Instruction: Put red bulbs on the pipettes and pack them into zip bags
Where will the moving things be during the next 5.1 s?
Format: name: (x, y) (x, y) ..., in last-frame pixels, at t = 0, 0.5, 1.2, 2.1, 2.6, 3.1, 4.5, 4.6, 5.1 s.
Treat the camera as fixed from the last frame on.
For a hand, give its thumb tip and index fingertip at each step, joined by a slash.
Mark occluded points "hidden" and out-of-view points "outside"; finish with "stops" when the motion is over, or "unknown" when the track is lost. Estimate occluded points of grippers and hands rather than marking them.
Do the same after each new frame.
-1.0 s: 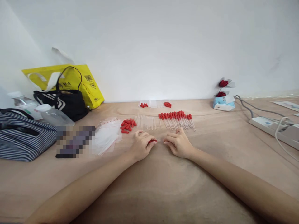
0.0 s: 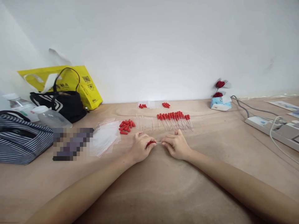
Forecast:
red rubber bulb: (151, 142) (149, 141) (151, 139) (152, 133) (158, 116) stops
clear glass pipette: (160, 143) (159, 141) (160, 140) (161, 138) (159, 123) hidden (159, 123) stops
red rubber bulb: hidden hidden hidden hidden hidden hidden (150, 142) (150, 143) (150, 135)
left hand: (155, 143)/(155, 144) (157, 146)/(155, 136) (155, 141)/(155, 141) (150, 139)/(149, 132) (127, 128)/(128, 124) (128, 129)/(128, 127) (148, 144)/(151, 139) (150, 145)/(153, 139) (150, 138)/(151, 137)
right hand: (164, 143)/(162, 146) (163, 141)/(161, 144) (163, 140)/(161, 143) (162, 138)/(161, 139) (160, 121)/(160, 121) (153, 124)/(156, 126) (169, 139)/(172, 140) (169, 138)/(171, 140) (170, 136)/(168, 138)

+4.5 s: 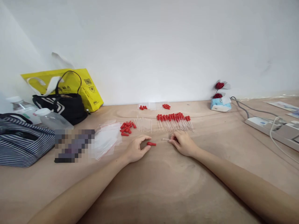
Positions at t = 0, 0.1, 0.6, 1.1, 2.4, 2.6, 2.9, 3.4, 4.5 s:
red rubber bulb: (151, 144) (151, 144) (151, 137) (151, 138) (154, 142) (152, 141) (161, 120) (171, 119) hidden
clear glass pipette: (168, 140) (167, 139) (168, 136) (160, 139) (159, 143) (159, 142) (167, 128) hidden hidden
left hand: (149, 146)/(152, 141) (152, 147)/(154, 141) (151, 139)/(153, 139) (153, 140)/(154, 139) (155, 143)/(156, 145) (153, 140)/(154, 142) (147, 136)/(145, 129) (148, 138)/(146, 133) (134, 127)/(134, 128)
right hand: (170, 140)/(173, 142) (170, 140)/(172, 142) (171, 138)/(169, 139) (163, 141)/(162, 142) (160, 144)/(158, 146) (161, 144)/(159, 145) (169, 130)/(167, 128) (169, 121)/(170, 122) (167, 129)/(169, 130)

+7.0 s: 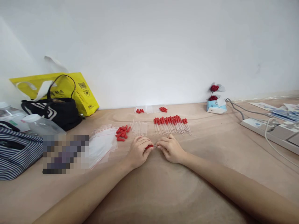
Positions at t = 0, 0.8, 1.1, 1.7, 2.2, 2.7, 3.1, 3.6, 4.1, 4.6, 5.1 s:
red rubber bulb: (150, 146) (151, 123) (149, 123) stops
clear glass pipette: (157, 146) (151, 133) (149, 130) stops
red rubber bulb: hidden hidden hidden hidden (150, 146) (150, 145) (150, 144) (151, 148) (151, 149) (151, 148) (154, 124)
clear glass pipette: hidden hidden hidden hidden (173, 138) (161, 144) (160, 146) (160, 148) (160, 149) (159, 149) hidden
left hand: (152, 147)/(153, 148) (129, 134)/(128, 131) (129, 134)/(127, 132) (129, 129)/(129, 130) (147, 145)/(148, 146) (152, 145)/(153, 146) (152, 145)/(153, 145) (153, 149)/(154, 150) (154, 150)/(155, 152) (152, 146)/(153, 146) (128, 126)/(130, 124)
right hand: (158, 146)/(156, 148) (153, 127)/(153, 127) (149, 127)/(150, 128) (147, 127)/(149, 129) (174, 140)/(170, 138) (166, 147)/(165, 148) (164, 149)/(161, 149) (166, 149)/(163, 152) (163, 149)/(161, 152) (163, 150)/(161, 151) (156, 129)/(155, 128)

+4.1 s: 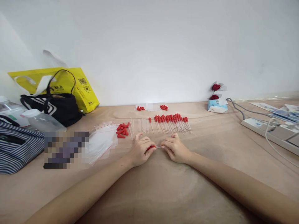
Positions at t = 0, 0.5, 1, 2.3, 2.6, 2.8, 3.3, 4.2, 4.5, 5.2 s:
red rubber bulb: (151, 147) (152, 145) (155, 121) (152, 121) stops
clear glass pipette: (160, 147) (160, 147) hidden (154, 129) stops
clear glass pipette: hidden hidden hidden hidden hidden hidden hidden (161, 139) (160, 141) (159, 146)
left hand: (155, 148)/(155, 149) (153, 144)/(154, 143) (128, 123)/(130, 121) (133, 120)/(129, 120) (134, 116)/(131, 116) (138, 113)/(139, 115) (140, 142)/(139, 137) (152, 143)/(154, 139) (151, 142)/(153, 142) (153, 146)/(154, 149)
right hand: (163, 146)/(161, 149) (164, 147)/(161, 148) (156, 127)/(156, 126) (163, 137)/(163, 139) (163, 137)/(163, 140) (161, 136)/(160, 136) (167, 140)/(164, 137) (167, 143)/(160, 141) (164, 144)/(159, 143) (161, 146)/(158, 148)

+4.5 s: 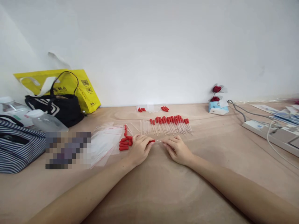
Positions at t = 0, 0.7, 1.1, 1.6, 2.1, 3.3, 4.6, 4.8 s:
red rubber bulb: (151, 142) (153, 147) (152, 142) (156, 125) hidden hidden hidden hidden
red rubber bulb: hidden hidden hidden (121, 126) (123, 126) (149, 145) (149, 145) (151, 148)
left hand: (152, 143)/(154, 143) (154, 147)/(155, 150) (151, 142)/(154, 141) (126, 126)/(123, 128) (128, 127)/(124, 132) (151, 145)/(151, 145) (151, 144)/(153, 145) (153, 147)/(155, 149)
right hand: (166, 145)/(160, 144) (162, 147)/(160, 149) (163, 146)/(159, 145) (158, 127)/(157, 127) (134, 138)/(137, 136) (167, 142)/(169, 144) (164, 149)/(161, 149) (165, 147)/(162, 148)

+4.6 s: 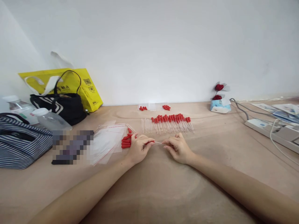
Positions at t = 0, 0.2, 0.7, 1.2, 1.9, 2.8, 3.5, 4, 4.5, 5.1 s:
red rubber bulb: (151, 142) (153, 145) (154, 147) (155, 125) (152, 124) hidden hidden hidden hidden hidden
clear glass pipette: (160, 143) (162, 145) (161, 147) (162, 131) hidden hidden hidden hidden hidden hidden
red rubber bulb: hidden hidden hidden hidden hidden (133, 142) (143, 144) (151, 142) (151, 139) (150, 139)
clear glass pipette: hidden hidden hidden hidden hidden (143, 134) (156, 146) (163, 142) (161, 140) (160, 141)
left hand: (153, 142)/(155, 143) (154, 145)/(156, 146) (156, 148)/(157, 149) (144, 132)/(144, 128) (128, 127)/(131, 127) (142, 143)/(137, 142) (149, 142)/(150, 143) (152, 143)/(155, 143) (152, 140)/(153, 140) (151, 139)/(154, 140)
right hand: (165, 146)/(163, 146) (167, 145)/(164, 146) (167, 147)/(162, 149) (164, 133)/(163, 135) (153, 125)/(153, 126) (145, 135)/(147, 137) (161, 147)/(163, 147) (170, 142)/(166, 141) (168, 143)/(164, 144) (167, 145)/(161, 143)

